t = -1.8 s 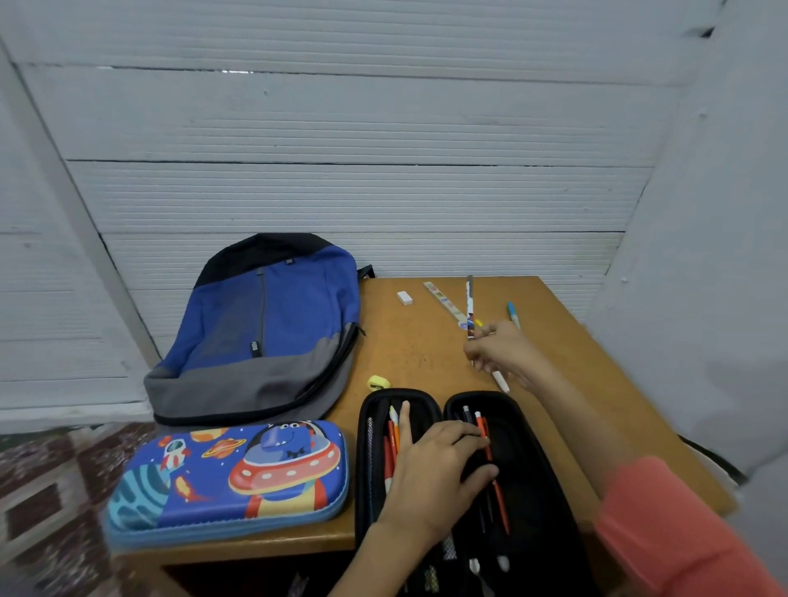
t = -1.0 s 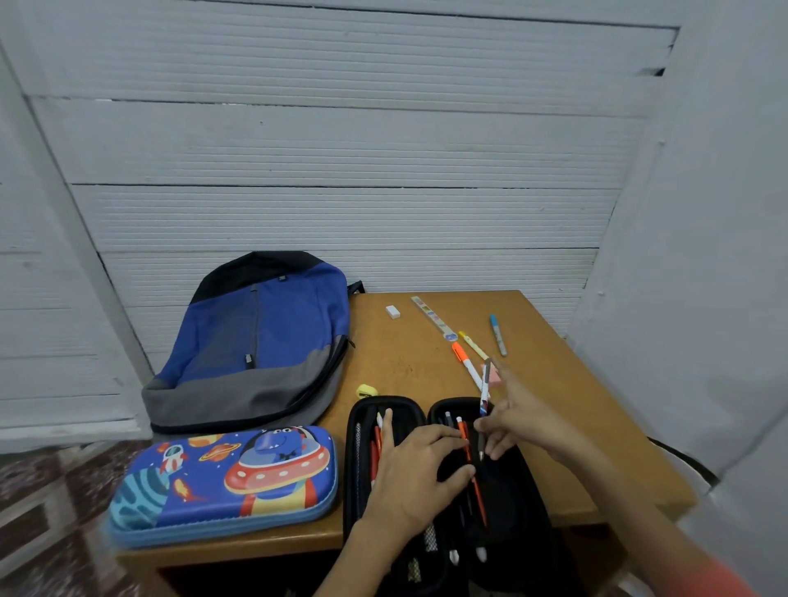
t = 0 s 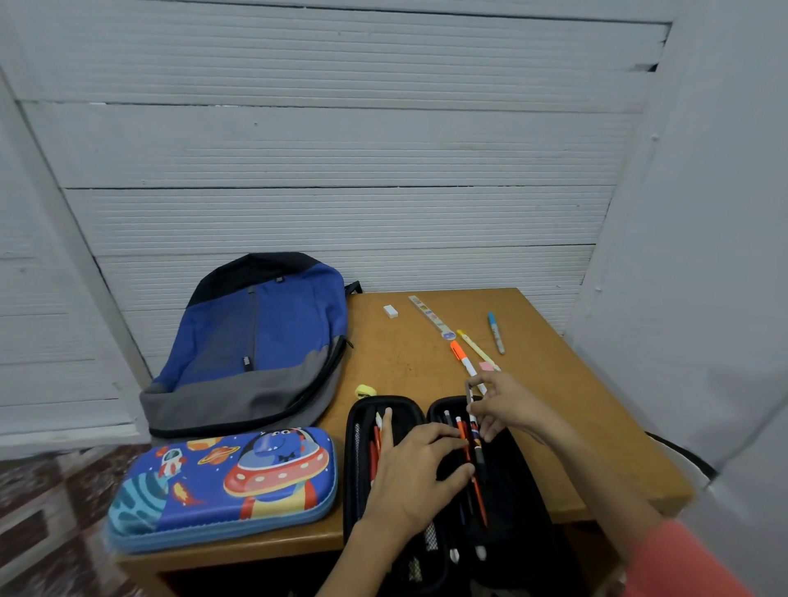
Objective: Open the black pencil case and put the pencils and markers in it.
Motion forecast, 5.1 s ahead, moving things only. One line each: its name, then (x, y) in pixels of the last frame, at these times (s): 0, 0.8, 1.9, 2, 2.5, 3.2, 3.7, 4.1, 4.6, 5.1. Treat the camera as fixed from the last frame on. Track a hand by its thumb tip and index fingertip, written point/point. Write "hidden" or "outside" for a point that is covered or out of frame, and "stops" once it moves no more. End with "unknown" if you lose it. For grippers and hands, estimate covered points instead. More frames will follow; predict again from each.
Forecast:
white patterned pen with black grip: (475, 433) (479, 462) (483, 468) stops
yellow pen: (478, 350) (478, 350) (478, 350) (478, 350) (489, 356) (515, 399) (514, 389) (483, 409) (484, 428) (493, 461)
left hand: (478, 461)/(472, 431) (476, 461)/(471, 431) (475, 458)/(473, 431) (475, 457)/(473, 430) (474, 457)/(473, 432) (474, 459)/(473, 431) (453, 446)/(472, 431) stops
right hand: (469, 410)/(468, 383) (471, 437)/(462, 410) (519, 375)/(510, 359) (508, 372)/(494, 350) (506, 374)/(501, 365) (506, 405)/(521, 402) (505, 382)/(514, 383) (475, 404)/(485, 400) (479, 428)/(488, 425) (486, 449)/(492, 449)

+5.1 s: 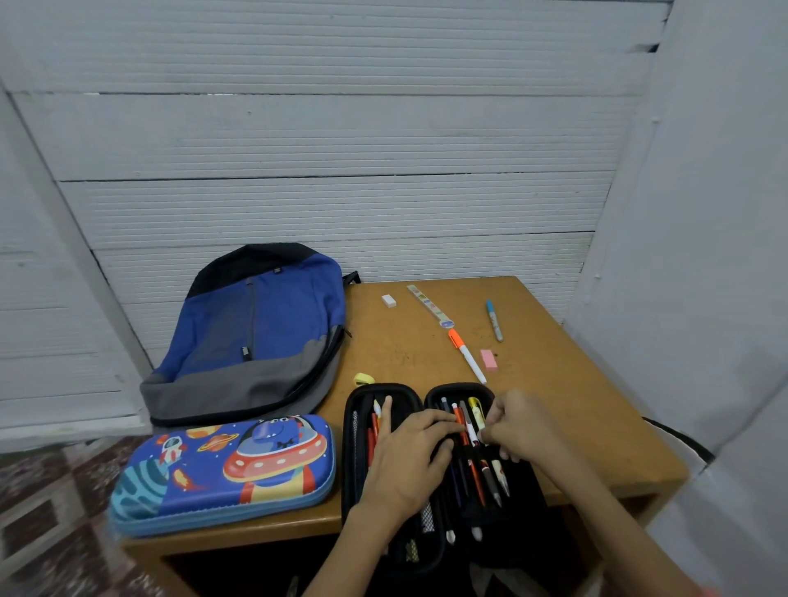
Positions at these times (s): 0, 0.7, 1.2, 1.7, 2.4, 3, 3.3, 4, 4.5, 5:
yellow pen: (489, 446) (489, 449) (432, 385) (432, 385) (432, 385) (432, 385) (432, 385) (432, 385) (432, 385) hidden
clear patterned ruler: (431, 306) (431, 306) (431, 306) (431, 306) (431, 306) (431, 306) (425, 306) (419, 323) (426, 332) (478, 414)
left hand: (451, 434)/(468, 417) (451, 434)/(468, 420) (456, 429)/(466, 413) (466, 413)/(450, 395) (438, 422)/(441, 402) stops
right hand: (483, 435)/(489, 435) (476, 431)/(489, 437) (495, 417)/(493, 407) (469, 415)/(458, 401) (464, 383)/(456, 380) (448, 337)/(451, 325) (433, 330)/(447, 331) (433, 339)/(442, 339) (438, 357)/(440, 346) (505, 457)/(485, 402)

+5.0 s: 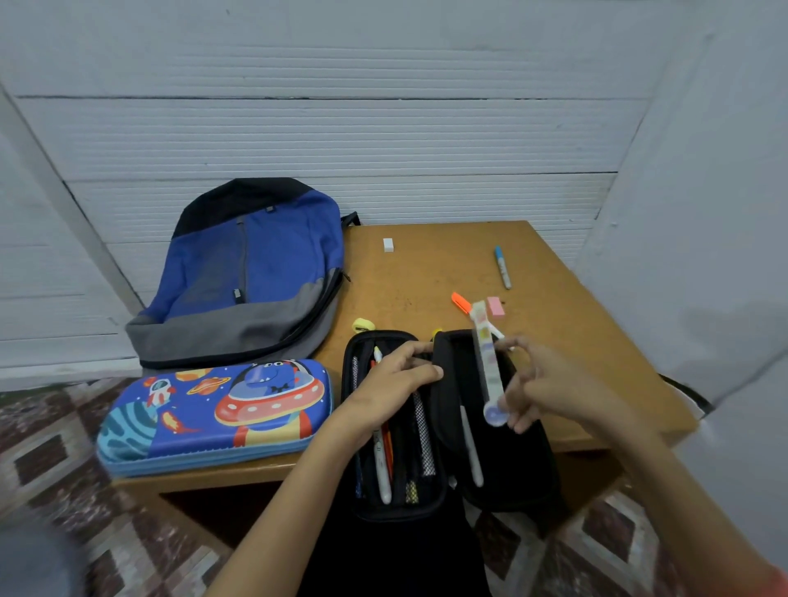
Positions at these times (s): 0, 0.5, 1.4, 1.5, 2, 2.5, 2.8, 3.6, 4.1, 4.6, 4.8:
clear patterned ruler: (488, 362) (486, 424) (480, 433) (480, 434) (481, 445) stops
white marker with orange cap: (475, 315) (475, 315) (475, 315) (475, 315) (475, 315) (480, 313) (486, 313) (478, 428) (474, 428) stops
right hand: (512, 406)/(493, 350) (502, 476)/(478, 410) (479, 442)/(466, 411) (474, 446)/(459, 403) (485, 402)/(478, 379) (481, 316)/(487, 319) (492, 313)/(492, 316) (471, 427)/(472, 405) (467, 422)/(468, 404) (472, 422)/(466, 376) (473, 421)/(463, 379)

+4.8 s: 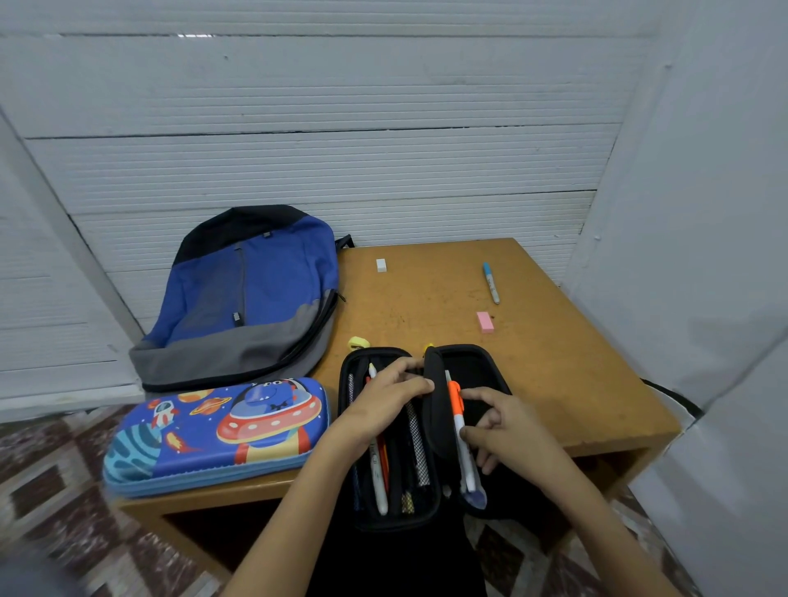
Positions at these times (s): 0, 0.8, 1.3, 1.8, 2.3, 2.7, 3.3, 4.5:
gray marker with blue cap: (491, 282) (491, 282) (491, 282) (491, 282) (486, 285) (494, 306) (492, 321) (475, 437)
right hand: (465, 432)/(455, 391) (465, 431)/(455, 394) (483, 368)/(475, 360) (497, 315)/(508, 297) (496, 310)/(500, 299) (508, 318)/(513, 328) (499, 327)/(507, 339) (467, 425)/(479, 421)

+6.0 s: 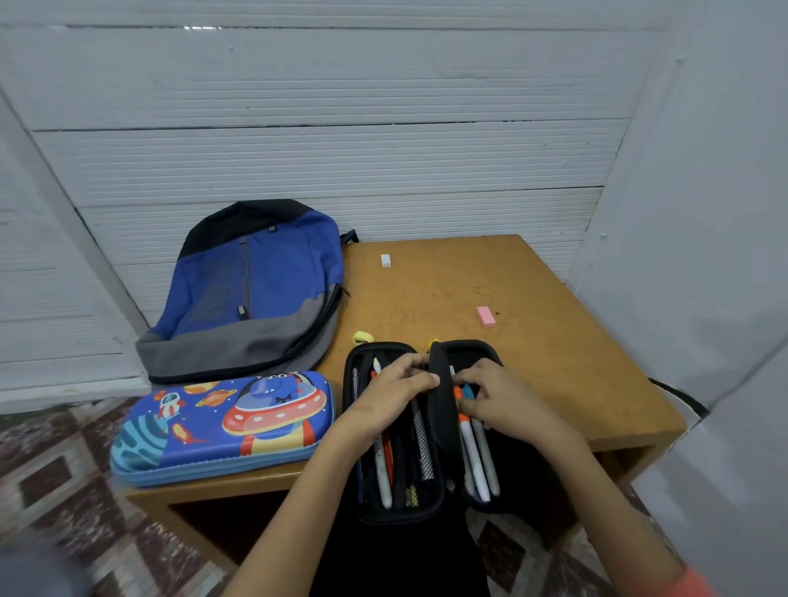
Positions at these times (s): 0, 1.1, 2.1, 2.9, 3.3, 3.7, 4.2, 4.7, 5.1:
pink eraser: (486, 315) (486, 315) (485, 321) (480, 320) (465, 348) (459, 357) stops
right hand: (451, 397)/(444, 378) (483, 323)/(490, 310) (495, 321)/(497, 333) (475, 319)/(488, 326) (464, 352)/(465, 343) (452, 362)/(454, 351) stops

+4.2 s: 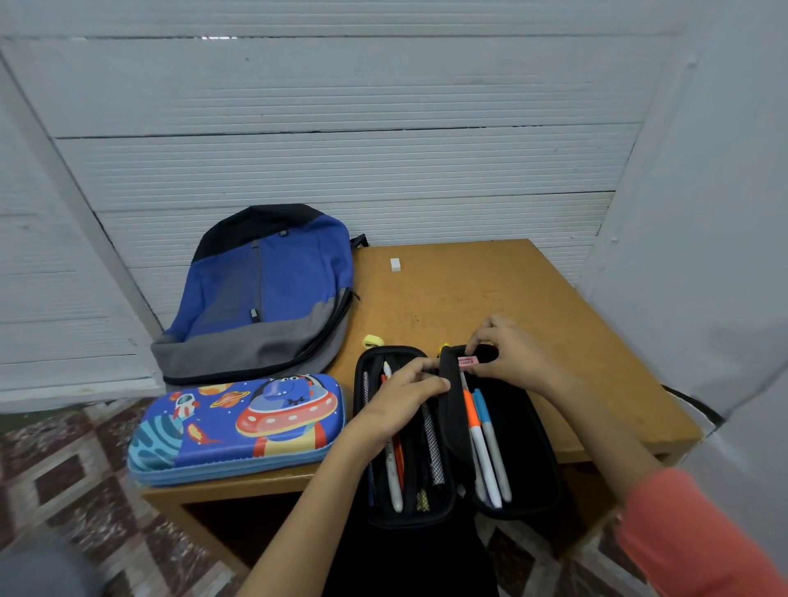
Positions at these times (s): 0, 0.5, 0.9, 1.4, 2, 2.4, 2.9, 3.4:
round yellow sharpener: (373, 341) (373, 341) (373, 341) (373, 341) (366, 340) (371, 340) (401, 309) (477, 364)
right hand: (465, 368)/(468, 355) (462, 366)/(465, 357) (463, 367)/(466, 355) (424, 323)/(426, 315) (366, 338)/(361, 327) (377, 340)/(372, 333) (412, 313)/(413, 309) (488, 361)/(486, 359)

